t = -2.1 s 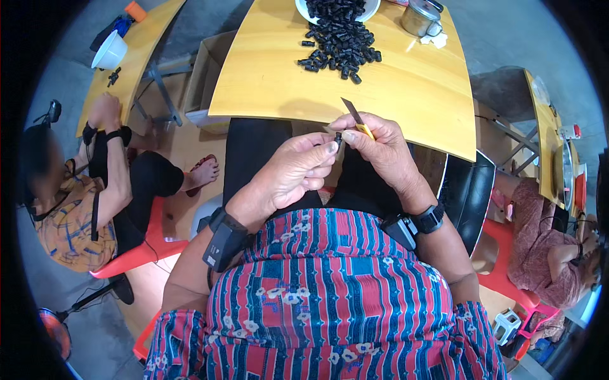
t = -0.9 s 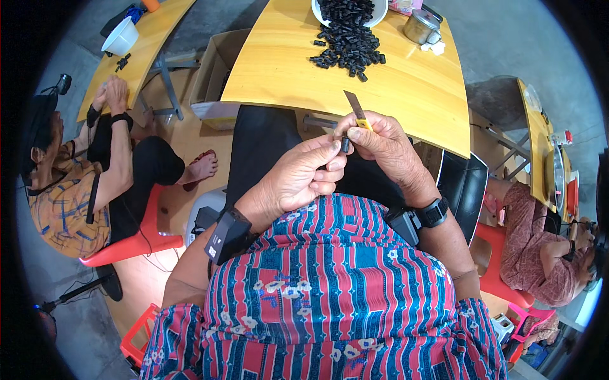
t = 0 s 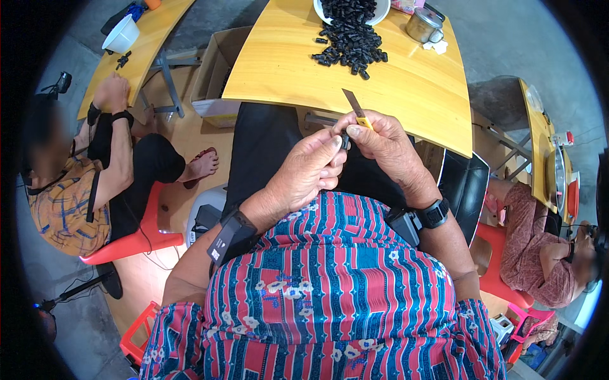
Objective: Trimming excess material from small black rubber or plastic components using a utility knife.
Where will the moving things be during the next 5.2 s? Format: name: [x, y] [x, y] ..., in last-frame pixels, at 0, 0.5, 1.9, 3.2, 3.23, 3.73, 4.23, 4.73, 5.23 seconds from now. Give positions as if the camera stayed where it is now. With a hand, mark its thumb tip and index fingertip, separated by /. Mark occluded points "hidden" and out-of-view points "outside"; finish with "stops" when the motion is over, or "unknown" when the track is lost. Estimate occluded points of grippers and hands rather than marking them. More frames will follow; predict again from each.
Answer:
yellow utility knife: [363, 119] [361, 122] [341, 131] [339, 125] [339, 125] [339, 122] [341, 130] stops
small black plastic part: [345, 141] [342, 136] [329, 121] [329, 116] [329, 116] [329, 120] stops
left hand: [336, 137]/[352, 130] [334, 132]/[352, 123] [319, 118]/[327, 126] [320, 115]/[328, 123] [320, 115]/[328, 123] [320, 120]/[333, 120] [321, 119]/[332, 127] stops
right hand: [350, 127]/[338, 133] [341, 148]/[336, 130] [334, 141]/[347, 132] [333, 130]/[345, 128] [333, 130]/[345, 128] [334, 130]/[345, 131] [334, 140]/[346, 134] stops

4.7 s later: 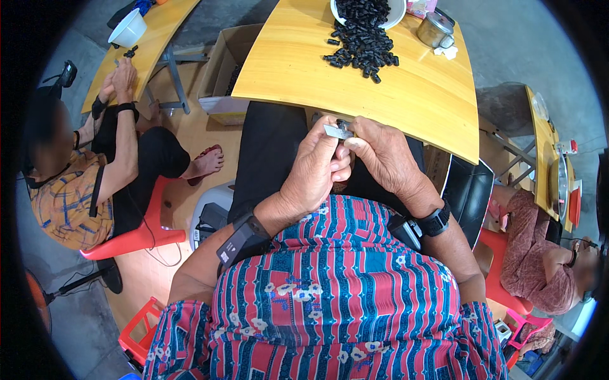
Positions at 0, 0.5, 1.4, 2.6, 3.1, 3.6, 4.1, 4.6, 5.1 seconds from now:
yellow utility knife: [351, 136] [351, 136] [362, 147] [396, 97] [390, 103] [387, 109] [372, 125] [384, 122] [379, 129]
small black plastic part: [342, 127] [342, 127] [335, 128] [339, 134] [344, 161] hidden hidden hidden hidden
small black plastic part: [376, 79] [376, 79] [376, 79] [376, 79] [382, 89] [377, 99] [355, 113] [354, 121] [350, 134]
left hand: [333, 126]/[342, 135] [331, 124]/[341, 135] [323, 121]/[341, 124] [333, 116]/[345, 122] [346, 141]/[355, 144] [347, 131]/[356, 133] [348, 128]/[355, 131] [345, 125]/[361, 125] [345, 132]/[363, 136]
right hand: [346, 143]/[356, 139] [344, 145]/[356, 140] [353, 151]/[344, 121] [380, 102]/[389, 96] [382, 107]/[388, 104] [376, 118]/[383, 112] [362, 134]/[367, 120] [356, 144]/[358, 119] [356, 151]/[355, 122]

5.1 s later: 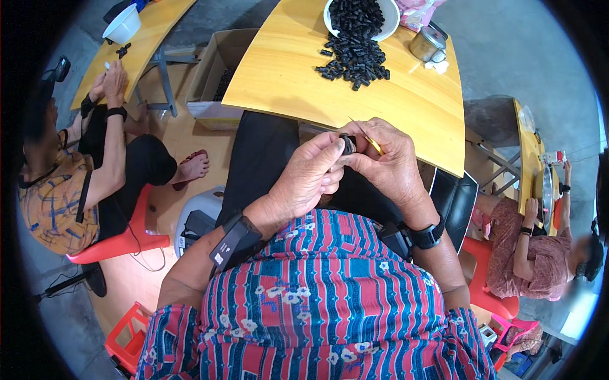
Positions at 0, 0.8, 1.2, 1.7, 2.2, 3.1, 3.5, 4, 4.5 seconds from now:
yellow utility knife: [369, 140] [347, 151] [348, 149] stops
small black plastic part: [347, 144] [335, 140] [337, 140] [340, 137] [341, 139] stops
left hand: [337, 142]/[353, 146] [329, 140]/[337, 147] stops
right hand: [346, 160]/[346, 132] [342, 158]/[353, 150] stops

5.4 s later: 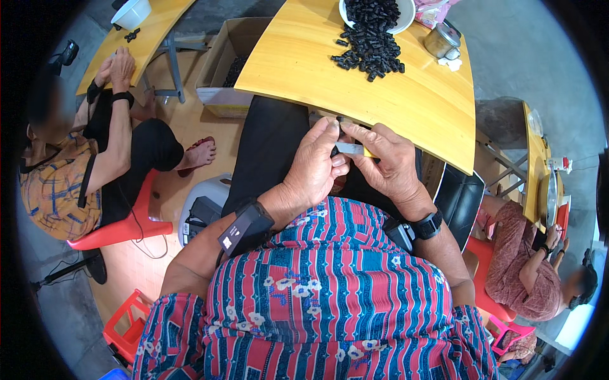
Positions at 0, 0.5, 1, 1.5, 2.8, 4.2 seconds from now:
yellow utility knife: [364, 151] [385, 129] [375, 128] [381, 125] [383, 98] [380, 121]
small black plastic part: [340, 125] [355, 137] [353, 135] [351, 134] hidden hidden
small black plastic part: [371, 76] [371, 76] [371, 76] [371, 76] [376, 96] [351, 129]
left hand: [330, 121]/[345, 127] [346, 128]/[355, 140] [343, 134]/[345, 143] [332, 124]/[347, 132] [340, 141]/[345, 147] [342, 128]/[351, 128]
right hand: [356, 153]/[350, 128] [365, 135]/[358, 121] [353, 139]/[352, 133] [357, 138]/[357, 130] [379, 104]/[379, 94] [347, 142]/[355, 123]

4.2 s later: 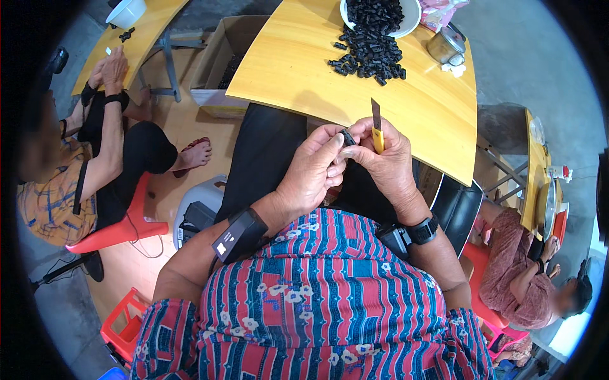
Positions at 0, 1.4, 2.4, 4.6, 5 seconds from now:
yellow utility knife: [378, 130] [364, 140] [371, 136] [355, 142] [352, 149]
right hand: [343, 151]/[352, 131] [347, 156]/[350, 127] [350, 152]/[349, 129] [346, 149]/[355, 147] [343, 157]/[355, 149]

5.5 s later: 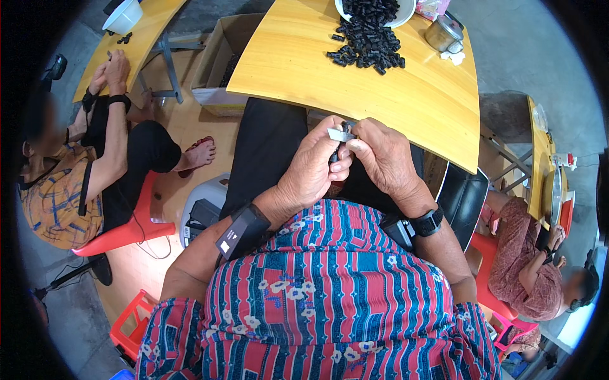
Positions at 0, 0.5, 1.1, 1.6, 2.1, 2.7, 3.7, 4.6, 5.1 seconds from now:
yellow utility knife: [354, 138] [353, 138] [353, 139] [362, 123] [353, 133] [355, 135] [367, 150] [360, 144] [360, 143]
left hand: [338, 130]/[347, 135] [337, 127]/[344, 137] [337, 128]/[343, 138] [331, 119]/[343, 128] [335, 121]/[343, 129] [338, 124]/[345, 131] [331, 121]/[349, 123] [335, 123]/[344, 130] [341, 130]/[348, 134]
right hand: [346, 145]/[357, 139] [347, 146]/[355, 138] [347, 145]/[357, 139] [364, 127]/[363, 136] [347, 138]/[358, 135] [347, 139]/[356, 137] [354, 151]/[348, 124] [349, 152]/[358, 138] [347, 151]/[359, 138]

